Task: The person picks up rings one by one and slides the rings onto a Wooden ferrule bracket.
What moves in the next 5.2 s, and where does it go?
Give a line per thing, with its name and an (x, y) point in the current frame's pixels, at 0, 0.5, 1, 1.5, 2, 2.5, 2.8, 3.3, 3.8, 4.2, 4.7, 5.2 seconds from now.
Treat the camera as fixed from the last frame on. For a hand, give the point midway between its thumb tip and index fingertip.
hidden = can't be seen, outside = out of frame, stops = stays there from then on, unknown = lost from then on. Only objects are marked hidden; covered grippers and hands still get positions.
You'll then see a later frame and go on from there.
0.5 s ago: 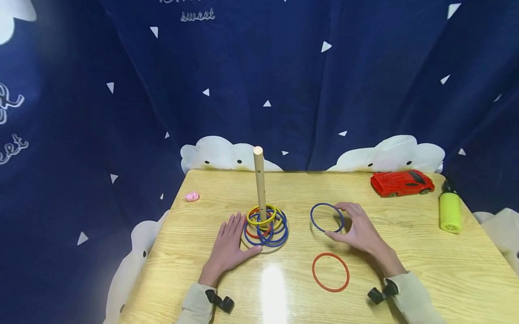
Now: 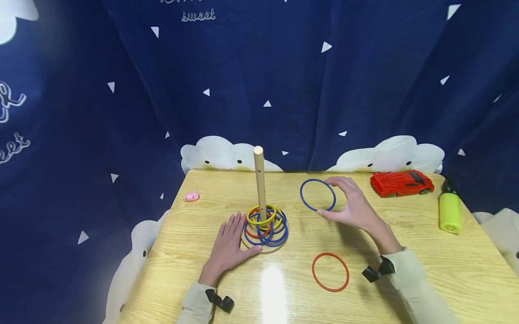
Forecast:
blue plastic ring: (318, 195) (306, 169) (281, 150) (267, 171) (268, 198) (270, 216) (272, 226) stops
right hand: (324, 198) (312, 171) (288, 153) (275, 171) (274, 198) (274, 215) (281, 221) (307, 235) (322, 245) (329, 256) (331, 266) (333, 269)

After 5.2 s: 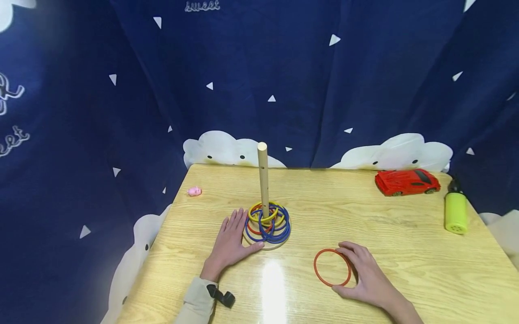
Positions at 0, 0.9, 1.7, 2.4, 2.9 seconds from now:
red plastic ring: (332, 268) (326, 255) (318, 197) (289, 151) (272, 158)
right hand: (335, 267) (329, 256) (324, 198) (297, 153) (279, 160)

